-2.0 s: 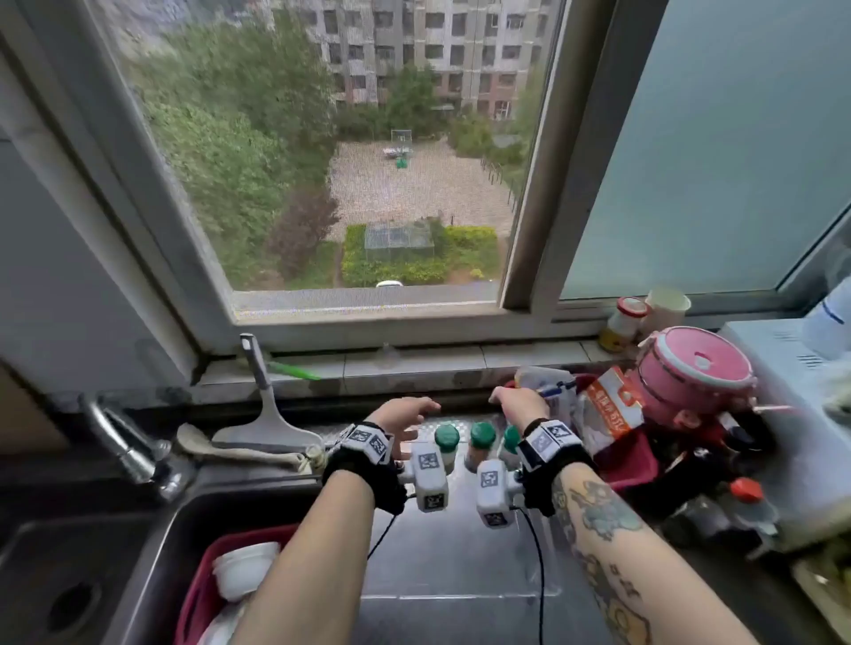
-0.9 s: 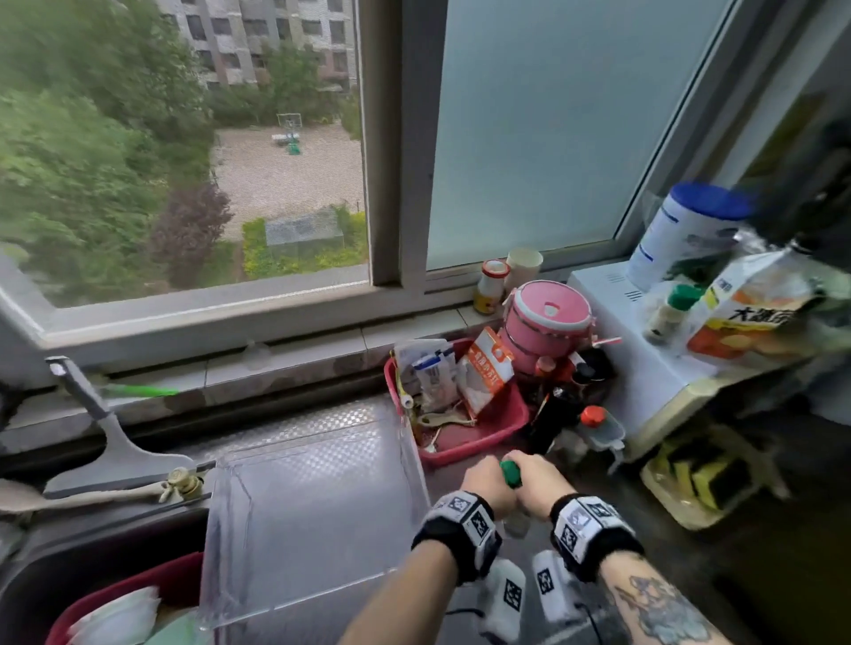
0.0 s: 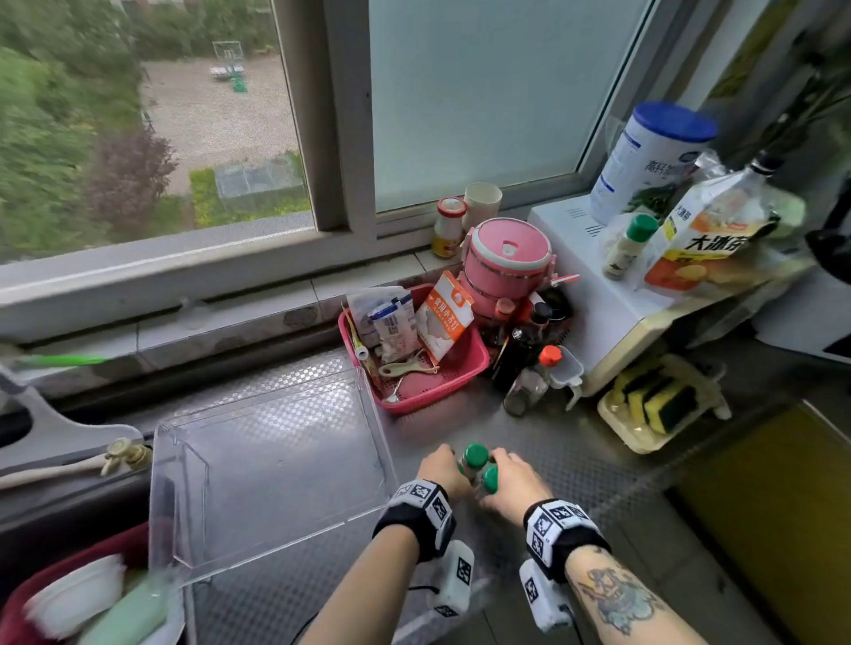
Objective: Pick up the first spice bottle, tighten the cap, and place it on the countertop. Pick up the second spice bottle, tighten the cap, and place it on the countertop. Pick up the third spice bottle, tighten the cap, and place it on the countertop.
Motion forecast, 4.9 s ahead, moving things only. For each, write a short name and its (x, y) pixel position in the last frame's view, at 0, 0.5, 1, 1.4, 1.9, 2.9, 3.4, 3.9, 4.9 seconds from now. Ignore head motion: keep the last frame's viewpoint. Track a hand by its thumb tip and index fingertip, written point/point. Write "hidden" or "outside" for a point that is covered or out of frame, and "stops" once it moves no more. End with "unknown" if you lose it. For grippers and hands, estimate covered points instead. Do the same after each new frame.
green-capped spice bottle with pale contents: (488, 481) (499, 438) (360, 397) (332, 389) (336, 378) stops
green-capped spice bottle with brown contents: (471, 463) (470, 481) (470, 481) (470, 481) (470, 481) (470, 481) (470, 481) (478, 465) (485, 415)
left hand: (475, 483)/(451, 460) (483, 442)/(475, 413) (349, 415)/(354, 385) (310, 406)/(331, 390) (321, 384)/(333, 374) (311, 391)/(319, 386) (417, 442)/(423, 448) (485, 471)/(485, 474) (482, 425)/(480, 399)
right hand: (478, 500)/(491, 460) (488, 443)/(496, 420) (340, 408)/(359, 378) (321, 404)/(335, 374) (325, 388)/(333, 359) (340, 400)/(356, 357) (448, 422)/(454, 415) (486, 486)/(497, 446) (479, 434)/(485, 407)

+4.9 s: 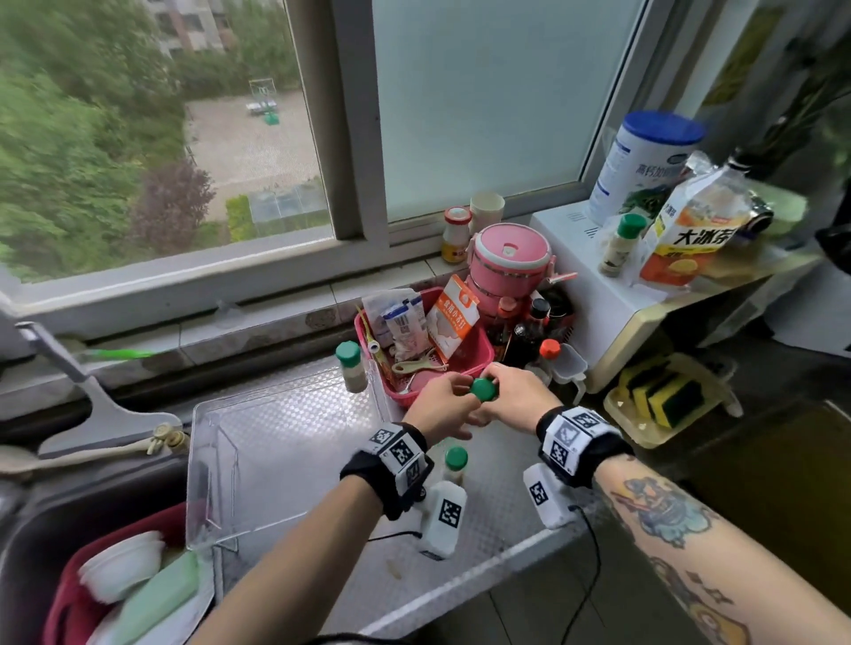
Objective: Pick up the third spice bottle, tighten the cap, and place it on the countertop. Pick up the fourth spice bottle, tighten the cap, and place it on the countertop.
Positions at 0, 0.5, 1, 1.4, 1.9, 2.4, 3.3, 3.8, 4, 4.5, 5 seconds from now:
green-capped spice bottle with brown contents: (481, 398) (326, 391) (301, 384) (299, 375) (310, 373) stops
green-capped spice bottle: (455, 467) (455, 467) hidden hidden hidden hidden (457, 450) (454, 466) (457, 453) (413, 405) (274, 397)
left hand: (476, 403)/(477, 383) (319, 384)/(320, 375) (286, 400)/(306, 379) (301, 382)/(300, 362) (305, 384)/(304, 357) (293, 385)/(284, 359) (462, 456)/(463, 455) (462, 461)/(467, 459) (461, 452)/(466, 447) (403, 406)/(410, 396) (247, 403)/(257, 389)
right hand: (475, 413)/(482, 391) (322, 399)/(331, 369) (304, 391)/(307, 367) (304, 377)/(308, 366) (307, 377)/(317, 360) (304, 386)/(318, 354) (463, 483)/(477, 449) (453, 480)/(453, 461) (452, 470)/(453, 451) (403, 423)/(407, 399) (257, 416)/(252, 397)

